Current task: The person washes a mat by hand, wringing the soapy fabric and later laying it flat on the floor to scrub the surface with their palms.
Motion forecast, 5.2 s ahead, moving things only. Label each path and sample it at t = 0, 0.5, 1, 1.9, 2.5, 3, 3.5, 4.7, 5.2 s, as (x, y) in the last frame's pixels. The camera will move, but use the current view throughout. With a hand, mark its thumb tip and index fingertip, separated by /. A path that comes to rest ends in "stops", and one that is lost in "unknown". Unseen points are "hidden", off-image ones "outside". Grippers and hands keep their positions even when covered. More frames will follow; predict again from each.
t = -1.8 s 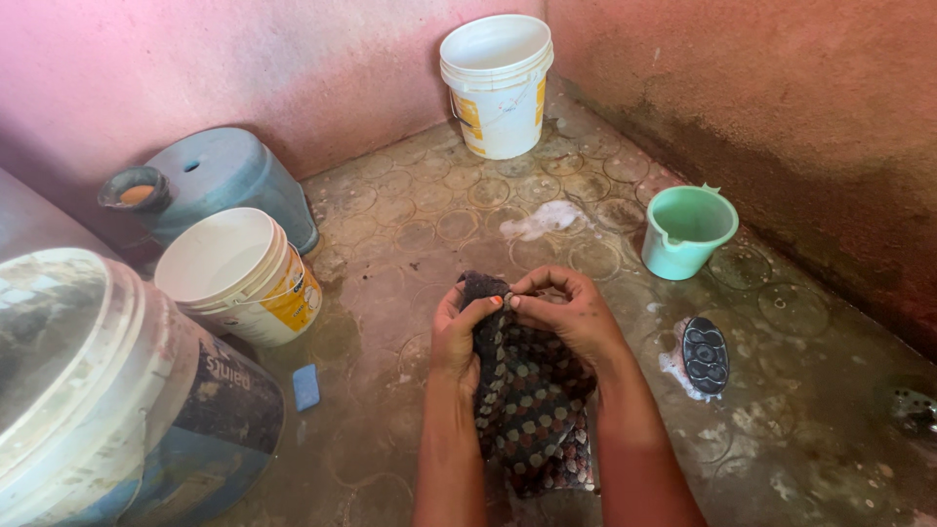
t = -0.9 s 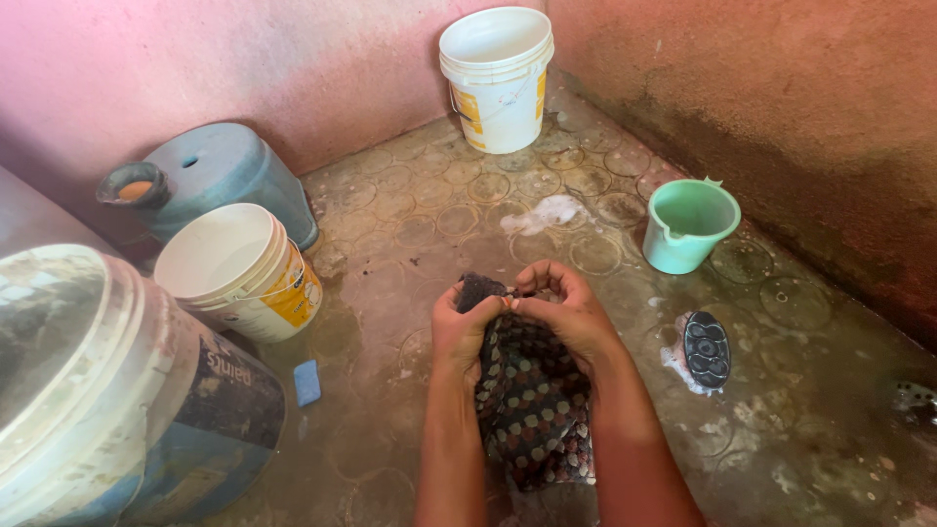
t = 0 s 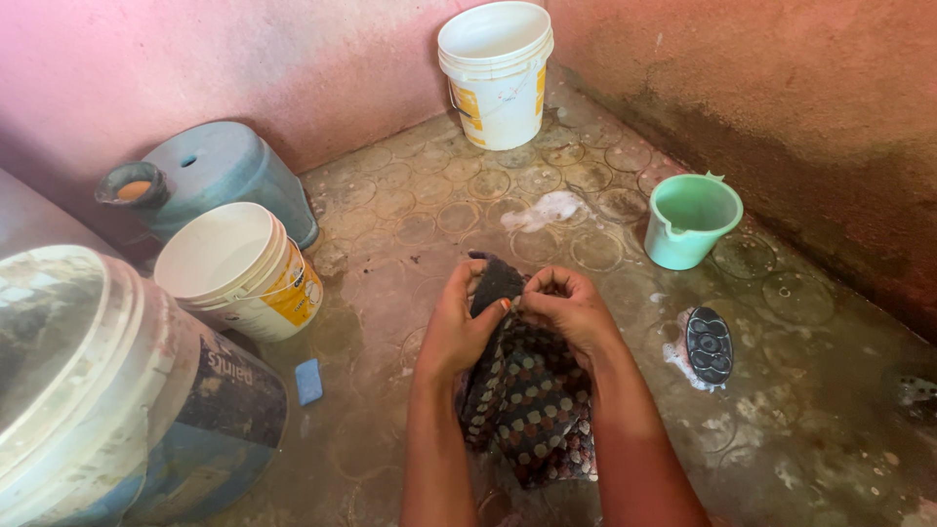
left hand: (507, 301)/(496, 267) (501, 297)/(496, 268) (489, 296)/(480, 269) (489, 300)/(482, 273) (499, 305)/(480, 274) (501, 304)/(491, 287) (503, 306)/(487, 275) (505, 309)/(478, 293) (496, 299)/(467, 280)
right hand: (523, 297)/(531, 293) (524, 293)/(531, 284) (512, 313)/(524, 279) (513, 309)/(520, 284) (521, 295)/(523, 285) (540, 299)/(529, 279) (523, 301)/(531, 287) (518, 318)/(523, 308) (516, 317)/(525, 312)

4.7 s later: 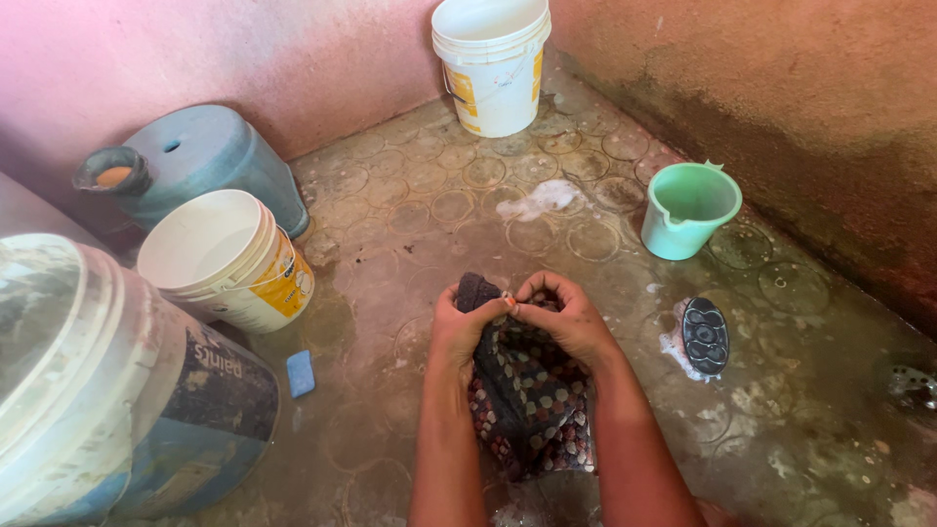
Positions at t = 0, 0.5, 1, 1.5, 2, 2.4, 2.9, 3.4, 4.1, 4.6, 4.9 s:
dark patterned woven mat: (530, 381) (531, 381) (524, 382) (523, 382) (522, 376) (524, 384) (533, 383) (527, 382) (547, 338) (531, 373) (483, 471)
left hand: (504, 300)/(475, 284) (494, 290)/(464, 271) (507, 295)/(478, 262) (505, 294)/(482, 262) (509, 298)/(487, 272) (503, 296)/(495, 284) (520, 303)/(522, 295) (483, 281)/(495, 304) (510, 242)/(498, 251) (479, 244)/(463, 249) (406, 271)/(405, 274)
right hand: (517, 310)/(522, 299) (514, 309)/(524, 303) (516, 302)/(524, 280) (507, 300)/(513, 280) (546, 284)/(554, 274) (537, 300)/(523, 294) (551, 253)/(548, 267) (616, 234)/(592, 262) (477, 170)/(513, 198) (482, 156)/(497, 158) (392, 310)/(401, 292)

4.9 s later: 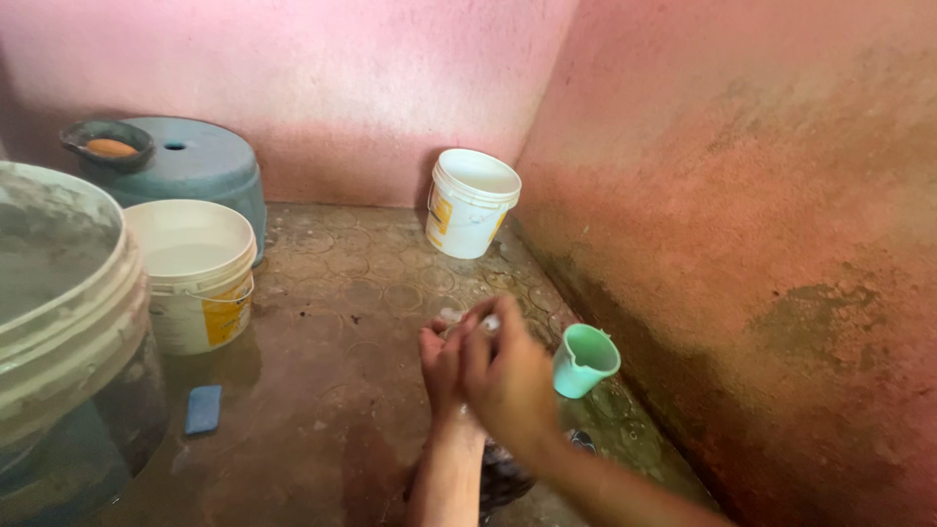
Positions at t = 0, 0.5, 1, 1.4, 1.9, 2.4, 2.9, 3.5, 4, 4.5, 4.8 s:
dark patterned woven mat: (501, 474) (513, 427) (504, 427) (394, 480) (391, 470) (496, 413) (463, 432) (462, 442) (481, 397) (488, 466) (491, 448)
left hand: (466, 319)/(456, 322) (486, 327)/(471, 327) (478, 322)/(468, 323) (452, 318)/(445, 325) (443, 317)/(431, 316) (462, 319)/(450, 323) (417, 300)/(427, 301) (434, 317)/(447, 336) (446, 318)/(439, 324) (448, 311)/(440, 323) (467, 324)/(454, 330)
right hand: (478, 338)/(480, 330) (513, 267)/(517, 270) (494, 277)/(495, 273) (439, 384)/(437, 367) (442, 362)/(439, 345) (483, 281)/(490, 285) (478, 386)/(476, 355) (487, 376)/(479, 373) (550, 287)/(542, 305) (478, 304)/(505, 323) (513, 291)/(532, 302)

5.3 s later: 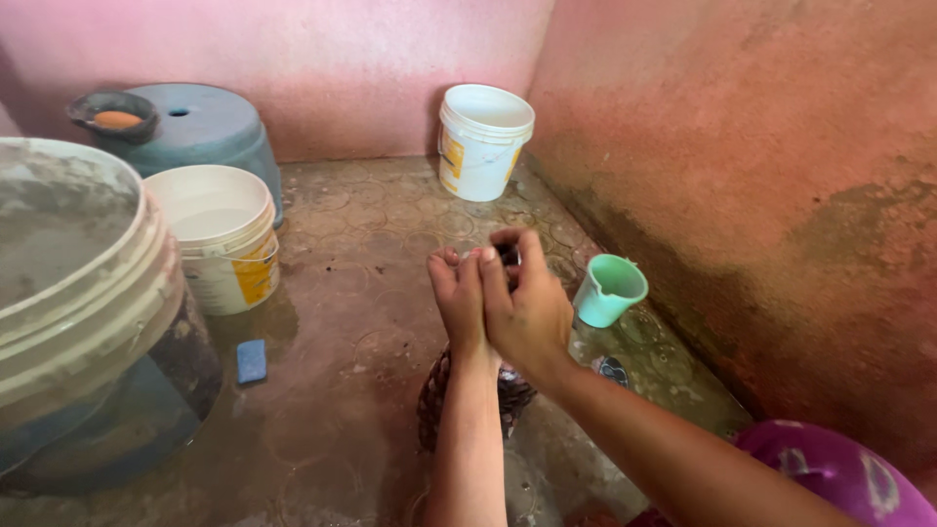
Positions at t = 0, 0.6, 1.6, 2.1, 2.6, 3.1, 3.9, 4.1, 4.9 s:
dark patterned woven mat: (509, 392) (506, 390) (511, 390) (502, 403) (518, 361) (515, 380) (511, 370) (512, 366) (507, 373)
left hand: (471, 254)/(460, 258) (465, 254)/(453, 257) (475, 255)/(468, 260) (469, 261)/(457, 262) (496, 262)/(488, 262) (491, 260)/(482, 257) (485, 261)/(477, 258) (491, 262)/(485, 260) (479, 261)/(471, 260)
right hand: (481, 253)/(495, 242) (474, 261)/(477, 256) (499, 258)/(498, 246) (474, 284)/(469, 270) (526, 238)/(529, 223) (524, 248)/(529, 233) (521, 241)/(528, 226) (519, 235)/(522, 223) (506, 238)/(517, 219)

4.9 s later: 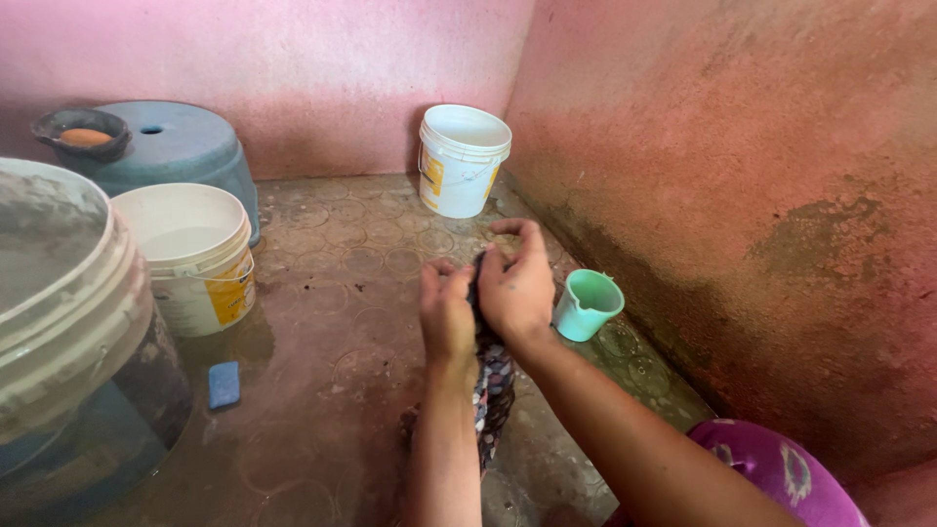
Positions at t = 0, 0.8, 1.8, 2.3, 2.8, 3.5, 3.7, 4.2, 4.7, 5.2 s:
dark patterned woven mat: (493, 381) (493, 374) (486, 380) (470, 399) (482, 348) (494, 389) (517, 388) (494, 394) (504, 397) (518, 395)
left hand: (465, 270)/(457, 269) (449, 262)/(457, 261) (422, 266)/(441, 271) (398, 256)/(409, 268) (397, 281)/(412, 303) (439, 291)/(435, 289) (477, 277)/(467, 286) (449, 281)/(435, 281) (457, 279)/(441, 283) (515, 289)/(503, 289)
right hand: (491, 247)/(502, 229) (482, 247)/(487, 226) (453, 279)/(453, 279) (446, 331)/(442, 313) (492, 249)/(497, 242) (482, 259)/(496, 279) (496, 249)/(518, 278) (481, 273)/(490, 291) (472, 287)/(490, 311) (524, 258)/(528, 269)

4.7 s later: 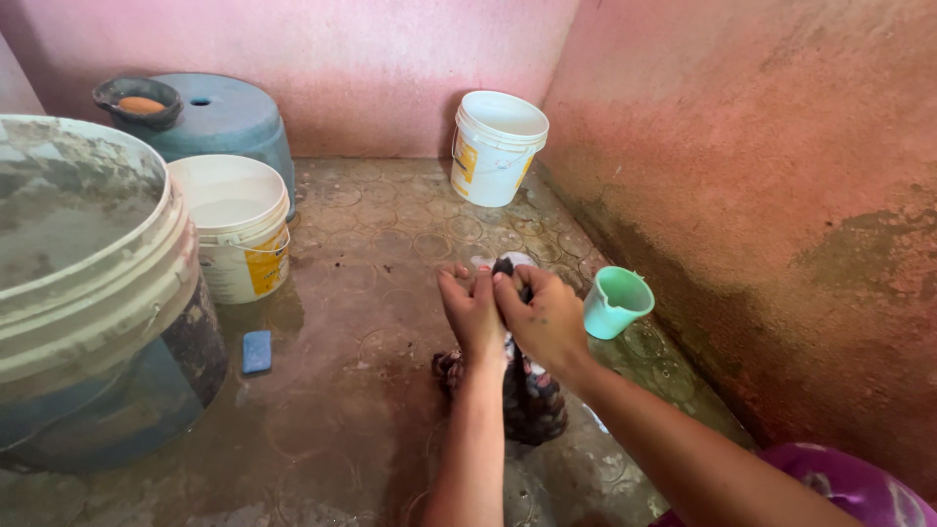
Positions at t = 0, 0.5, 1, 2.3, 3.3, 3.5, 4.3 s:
dark patterned woven mat: (527, 389) (541, 388) (513, 392) (512, 387) (510, 374) (531, 365) (478, 363)
left hand: (485, 269)/(468, 272) (544, 281)/(531, 281) (493, 269)/(481, 271) (448, 252)/(453, 264) (444, 255)/(463, 266) (454, 262)/(482, 276) (419, 255)/(443, 267)
right hand: (501, 278)/(517, 302) (554, 251)/(556, 262) (510, 278)/(512, 292) (482, 284)/(498, 311) (504, 253)/(512, 280) (549, 243)/(555, 276) (490, 319)/(487, 304)

